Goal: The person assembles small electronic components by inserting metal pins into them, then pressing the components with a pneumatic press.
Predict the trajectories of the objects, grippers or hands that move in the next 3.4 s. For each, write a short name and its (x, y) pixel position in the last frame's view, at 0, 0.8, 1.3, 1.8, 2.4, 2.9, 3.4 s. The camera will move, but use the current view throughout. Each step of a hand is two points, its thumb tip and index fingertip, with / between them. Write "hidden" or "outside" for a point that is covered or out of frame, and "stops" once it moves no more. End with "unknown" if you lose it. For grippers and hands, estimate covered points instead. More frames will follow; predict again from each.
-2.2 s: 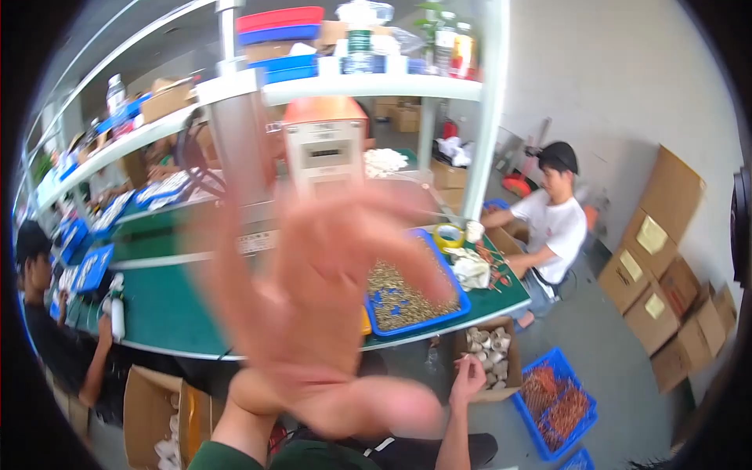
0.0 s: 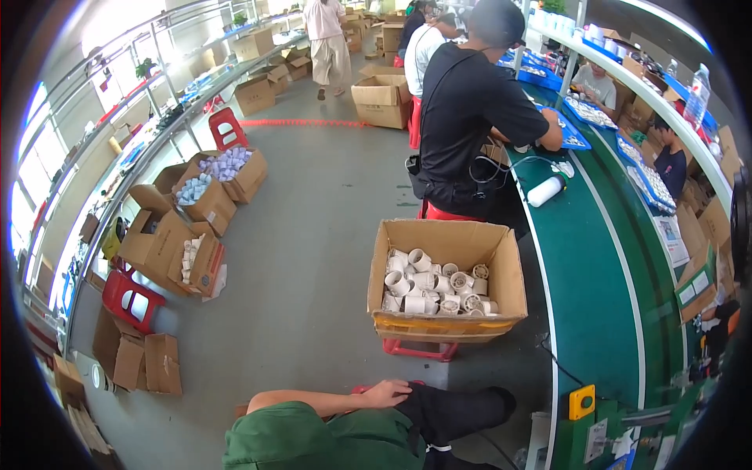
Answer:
left hand: (405, 397)/(410, 391) (417, 401)/(414, 399) (427, 397)/(422, 391) (408, 405)/(417, 401) (382, 397)/(391, 397) (380, 381)/(389, 384) outside

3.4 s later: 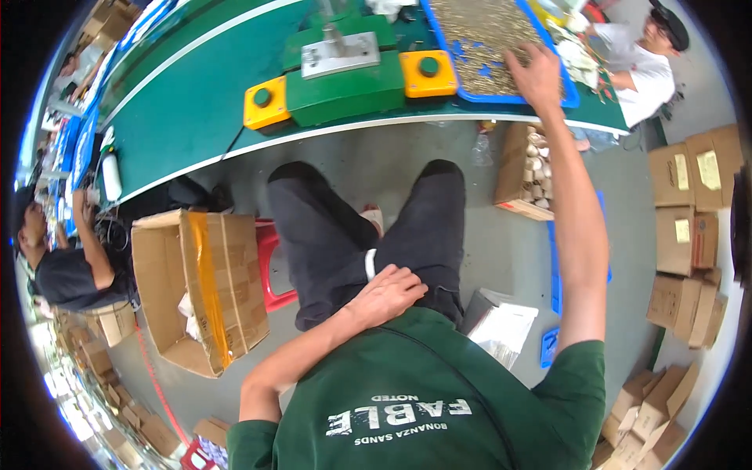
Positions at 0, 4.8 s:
left hand: (411, 299)/(416, 292) (335, 338)/(327, 322)

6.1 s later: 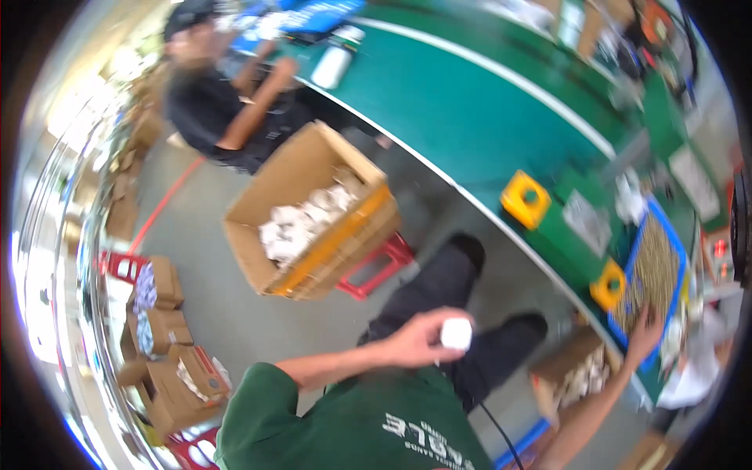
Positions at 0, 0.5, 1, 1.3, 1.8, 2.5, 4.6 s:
white earbud case: (456, 334) (445, 367) (431, 281) (421, 269) (551, 373) (525, 334) (521, 400)
left hand: (459, 354)/(471, 327) (445, 383)/(459, 372) (436, 291)/(444, 277) (437, 271)/(441, 244) (571, 367)/(597, 356) (528, 352)/(546, 336) (551, 402)/(556, 398)

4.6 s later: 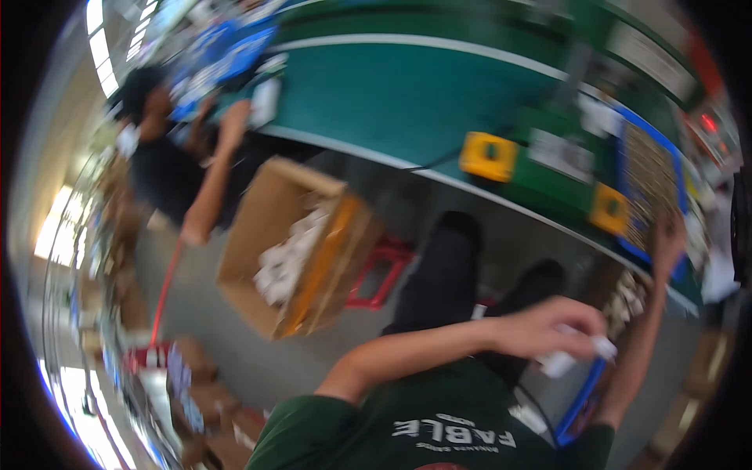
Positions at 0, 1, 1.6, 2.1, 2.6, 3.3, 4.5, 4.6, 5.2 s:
white earbud case: (559, 363) (479, 330) (482, 324) (466, 323) (473, 346) stops
white earbud: (604, 348) (503, 293) (497, 283) (471, 286) (478, 312) (455, 346) hidden hidden (461, 355)
left hand: (589, 361)/(594, 354) (497, 300)/(497, 306) (494, 290)/(498, 298) (468, 292)/(470, 297) (475, 319)/(476, 325) (447, 347)/(451, 343) (458, 361)/(473, 356) (455, 360)/(470, 354) (455, 356)/(467, 354)
right hand: (670, 222)/(678, 216) (548, 273)/(550, 267) (540, 256)/(534, 248) (551, 248)/(543, 239) (555, 255)/(538, 240) (553, 257)/(527, 237) (553, 252)/(531, 236) stops

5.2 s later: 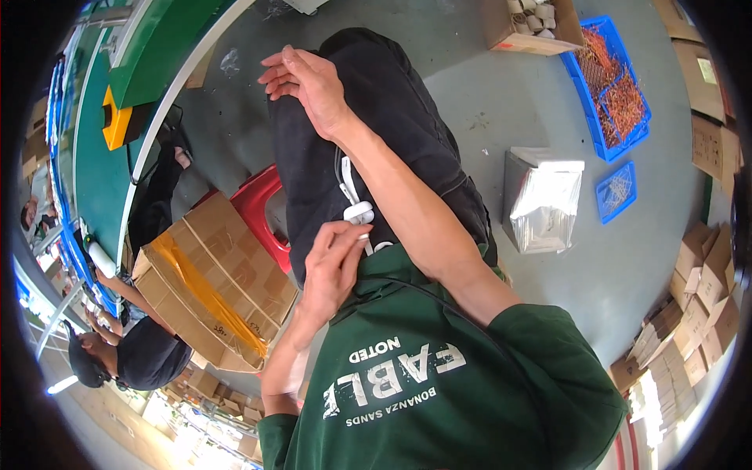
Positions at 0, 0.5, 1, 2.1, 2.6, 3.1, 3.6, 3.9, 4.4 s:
white earbud case: (358, 213) (358, 213) (357, 212) hidden (309, 225) (235, 220) (272, 240) (322, 256) hidden
left hand: (360, 242)/(366, 229) (353, 234)/(350, 223) (362, 231)/(362, 220) (353, 223)/(366, 202) (320, 224)/(306, 213) (213, 222)/(224, 195) (257, 240)/(271, 231) (325, 243)/(323, 244) (346, 244)/(342, 232)
right hand: (289, 49)/(265, 68) (287, 47)/(262, 66) (287, 46)/(263, 63) (287, 55)/(265, 68) (303, 44)/(279, 54) (313, 39)/(285, 48) (355, 2)/(321, 14) (336, 8)/(305, 22) (333, 31)/(302, 50)

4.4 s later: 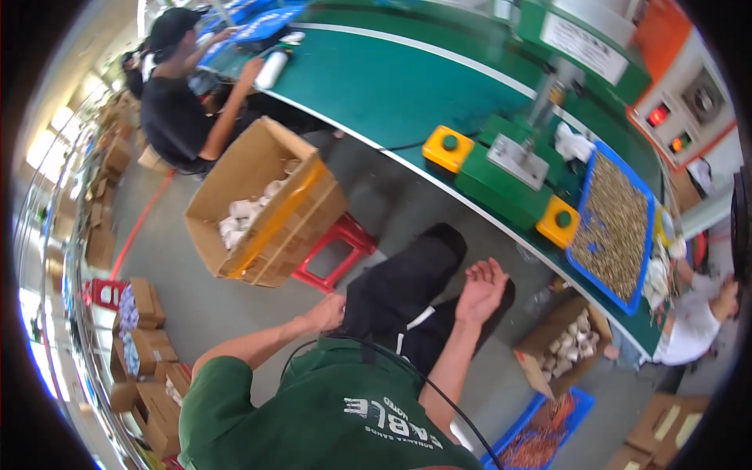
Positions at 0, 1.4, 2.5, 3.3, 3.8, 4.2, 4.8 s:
white cylindrical socket with wire: hidden hidden hidden hidden hidden (314, 133) (500, 118)
right hand: (507, 277)/(491, 261) (535, 333)/(526, 318) (525, 320)/(515, 306) (533, 258)/(525, 246) (559, 253)/(557, 244) (592, 244)/(594, 238) (594, 229)/(597, 228)

